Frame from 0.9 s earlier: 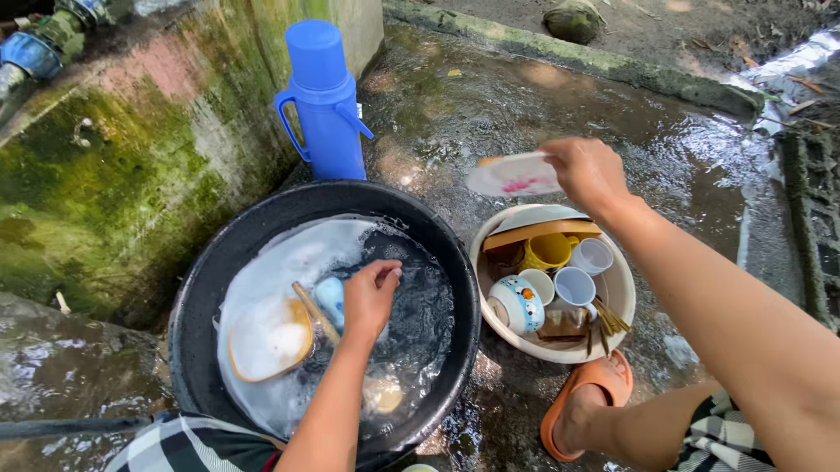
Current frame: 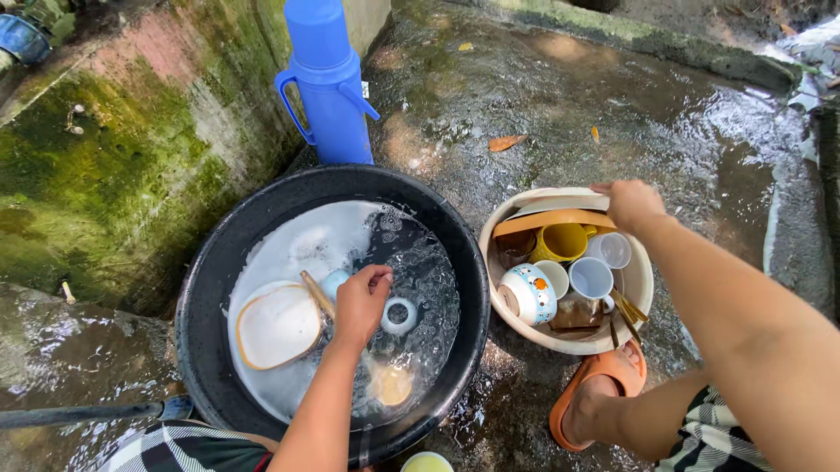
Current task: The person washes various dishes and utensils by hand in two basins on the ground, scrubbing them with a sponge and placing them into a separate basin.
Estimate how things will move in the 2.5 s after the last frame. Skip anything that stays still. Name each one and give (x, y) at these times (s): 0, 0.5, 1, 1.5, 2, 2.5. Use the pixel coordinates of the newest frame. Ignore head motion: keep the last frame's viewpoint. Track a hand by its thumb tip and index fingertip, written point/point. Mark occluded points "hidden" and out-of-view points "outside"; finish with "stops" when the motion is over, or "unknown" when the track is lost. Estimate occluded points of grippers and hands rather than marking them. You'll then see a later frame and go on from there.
light blue plastic cup: (333, 287) (333, 287) (333, 262) (371, 226) (359, 189) (359, 189)
light blue ring-shaped cap: (399, 315) (399, 315) (399, 315) (399, 315) (370, 319) (317, 238)
wooden ladle: (367, 357) (367, 357) (367, 357) (320, 251) (353, 308) (353, 308)
left hand: (388, 278)/(388, 272) (335, 292)/(337, 285) (386, 304)/(340, 297) (366, 279)/(365, 281) (328, 287)/(327, 282) (350, 303)/(344, 300)
right hand: (615, 203)/(591, 186) (420, 286)/(405, 266) (401, 340)/(409, 332) (397, 287)/(421, 261) (391, 366)/(382, 349) (349, 287)/(339, 277)

